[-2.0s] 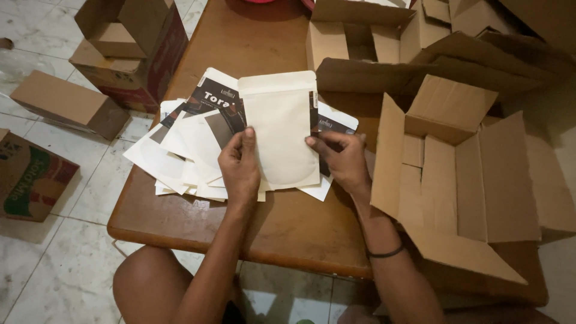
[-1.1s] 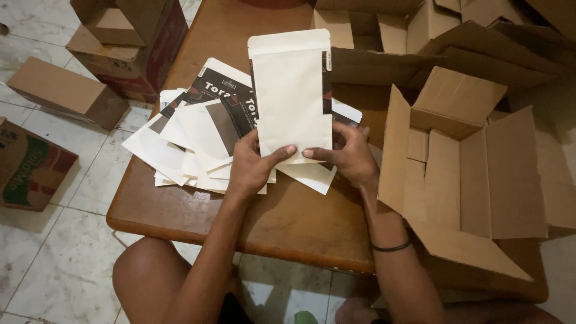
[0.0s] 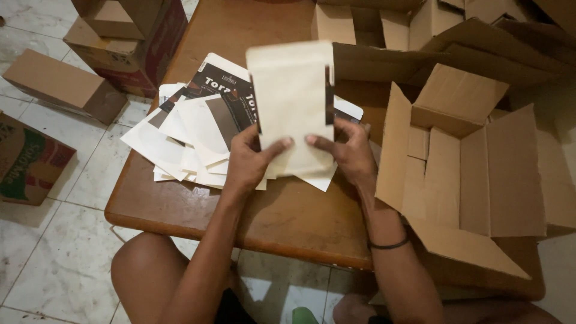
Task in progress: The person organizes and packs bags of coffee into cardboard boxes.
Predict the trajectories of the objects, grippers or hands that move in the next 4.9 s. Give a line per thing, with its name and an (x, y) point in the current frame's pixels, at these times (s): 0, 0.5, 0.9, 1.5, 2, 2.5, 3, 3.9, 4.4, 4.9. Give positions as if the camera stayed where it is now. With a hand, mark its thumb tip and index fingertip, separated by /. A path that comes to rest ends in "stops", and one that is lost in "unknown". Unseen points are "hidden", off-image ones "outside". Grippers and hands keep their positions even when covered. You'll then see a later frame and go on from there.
white Toraja coffee pouch: (293, 110) (299, 127) (301, 141) (303, 168) (303, 179) (302, 179) (302, 180) (302, 176) stops
left hand: (297, 137)/(287, 136) (296, 140)/(285, 144) (300, 143)/(286, 140) (299, 138)/(286, 153) (301, 139)/(284, 152) (299, 135)/(282, 150) (299, 136)/(285, 146) (297, 131)/(283, 142) (296, 133)/(284, 141) (296, 130)/(286, 134)
right hand: (300, 135)/(310, 129) (301, 138)/(312, 134) (300, 138)/(315, 138) (306, 135)/(314, 140) (303, 139)/(315, 143) (302, 134)/(312, 142) (303, 137)/(314, 140) (310, 132)/(319, 135) (315, 130)/(319, 129) (315, 126)/(320, 125)

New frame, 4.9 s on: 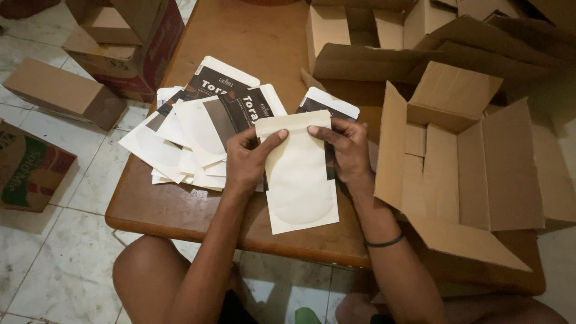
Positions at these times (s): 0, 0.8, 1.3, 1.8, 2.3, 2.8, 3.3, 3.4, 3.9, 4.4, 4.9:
white Toraja coffee pouch: (298, 172) (304, 166) (303, 158) (286, 160) (289, 154) (292, 176) (294, 179) (293, 180) (294, 179) (299, 176) (302, 173)
left hand: (290, 130)/(282, 134) (277, 127)/(277, 129) (285, 136)/(252, 102) (269, 129)/(298, 125) (297, 139)/(294, 134) (296, 136)/(287, 145) (297, 135)/(290, 148) (295, 135)/(287, 148) (295, 136)/(287, 142) (289, 134)/(284, 134) (288, 131)/(284, 131)
right hand: (311, 127)/(316, 125) (326, 120)/(328, 119) (338, 112)/(334, 117) (290, 142)/(297, 114) (288, 136)/(302, 118) (289, 141)/(296, 145) (289, 134)/(295, 136) (288, 138)/(294, 138) (297, 135)/(305, 133) (302, 131)/(308, 129) (306, 129)/(312, 125)

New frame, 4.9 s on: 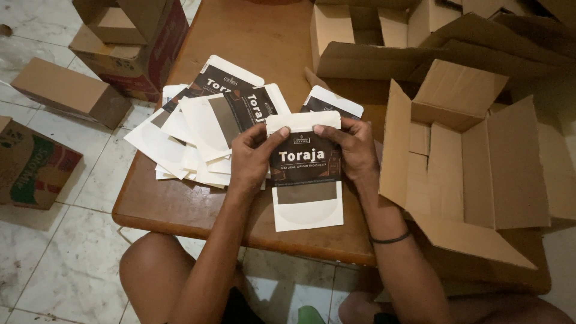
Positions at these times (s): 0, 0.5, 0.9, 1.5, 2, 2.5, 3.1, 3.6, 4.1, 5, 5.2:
white Toraja coffee pouch: (306, 170) (307, 168) (309, 166) (312, 162) (307, 171) (302, 175) (316, 163) (303, 184) (301, 182) (294, 164) (293, 160)
left hand: (292, 128)/(288, 128) (283, 127)/(283, 131) (282, 125)/(283, 127) (280, 125)/(283, 127) (298, 133)/(289, 138) (299, 133)/(287, 143) (277, 131)/(277, 134) (298, 138)/(292, 139) (295, 136)/(289, 142) (292, 130)/(282, 136) (288, 123)/(284, 135)
right hand: (310, 127)/(316, 123) (318, 124)/(322, 120) (323, 119)/(326, 116) (336, 114)/(335, 117) (313, 123)/(317, 123) (314, 126)/(314, 129) (330, 114)/(333, 124) (302, 138)/(313, 140) (307, 137)/(319, 144) (296, 132)/(305, 133) (301, 124)/(308, 132)

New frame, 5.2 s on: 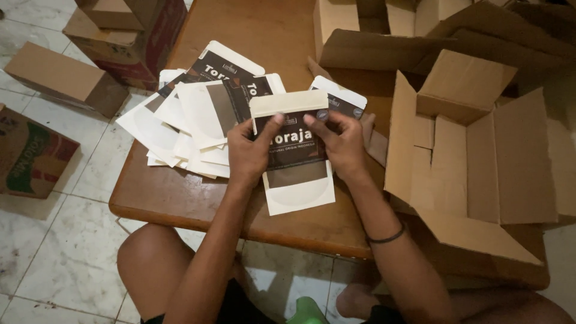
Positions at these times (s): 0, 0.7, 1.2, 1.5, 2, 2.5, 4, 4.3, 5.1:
white Toraja coffee pouch: (294, 152) (295, 133) (302, 121) (290, 111) (292, 101) (295, 94) (299, 76) (298, 74) (289, 65)
left hand: (290, 113)/(285, 125) (267, 114)/(276, 126) (294, 125)/(289, 130) (263, 105)/(284, 117) (291, 121)/(285, 124) (268, 109)/(284, 115) (300, 125)/(290, 134) (273, 112)/(281, 134) (269, 114)/(277, 116)
right hand: (304, 114)/(310, 123) (307, 111)/(309, 118) (320, 106)/(316, 117) (304, 118)/(306, 126) (295, 121)/(303, 127) (332, 105)/(320, 108) (297, 123)/(310, 124) (326, 112)/(320, 124) (313, 115)/(309, 117)

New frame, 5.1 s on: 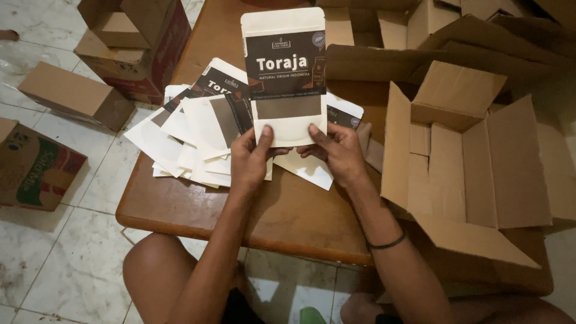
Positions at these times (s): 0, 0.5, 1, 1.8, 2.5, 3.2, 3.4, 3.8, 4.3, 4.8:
white Toraja coffee pouch: (286, 79) (300, 68) (294, 82) (287, 99) (291, 127) (294, 146) (294, 156) (295, 158) (296, 173) (292, 166)
left hand: (268, 125)/(276, 126) (284, 136)/(274, 109) (275, 141)/(282, 126) (301, 149)/(283, 135) (299, 136)/(287, 149) (301, 142)/(285, 152) (306, 148)/(289, 153) (305, 144)/(288, 151) (296, 131)/(283, 141) (264, 122)/(272, 129)
right hand: (310, 125)/(307, 127) (351, 98)/(360, 114) (301, 137)/(349, 87) (302, 136)/(309, 123) (309, 132)/(313, 130) (299, 139)/(309, 137) (300, 147)/(311, 144) (301, 139)/(311, 134) (299, 131)/(307, 140) (332, 112)/(310, 123)

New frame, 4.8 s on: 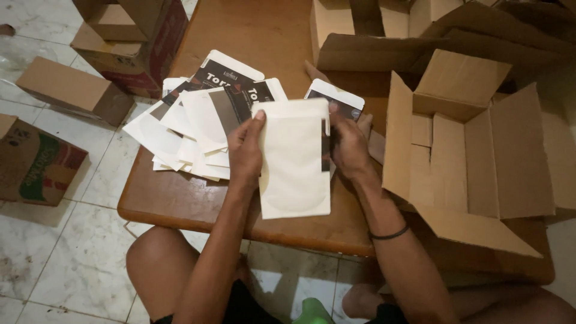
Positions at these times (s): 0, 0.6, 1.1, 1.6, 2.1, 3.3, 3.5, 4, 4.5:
white Toraja coffee pouch: (293, 158) (243, 189) (455, 113) (494, 138) (453, 149) (443, 150) stops
white Toraja coffee pouch: (337, 103) (337, 103) (337, 103) (337, 103) (337, 103) (337, 103) (337, 103) (329, 155) (336, 136)
left hand: (264, 114)/(273, 121) (203, 116)/(227, 119) (307, 132)/(323, 131) (414, 194)/(428, 151) (403, 178)/(413, 168) (339, 166)/(304, 119) (308, 161)/(287, 113) (331, 182)/(288, 137) (316, 148)/(297, 143)
right hand: (333, 102)/(310, 114) (260, 198)/(261, 191) (462, 150)/(465, 139) (512, 171)/(535, 134) (458, 182)/(447, 172) (442, 180)/(443, 175) (382, 195)/(379, 187) (386, 193)/(386, 190) (369, 195)/(370, 178)

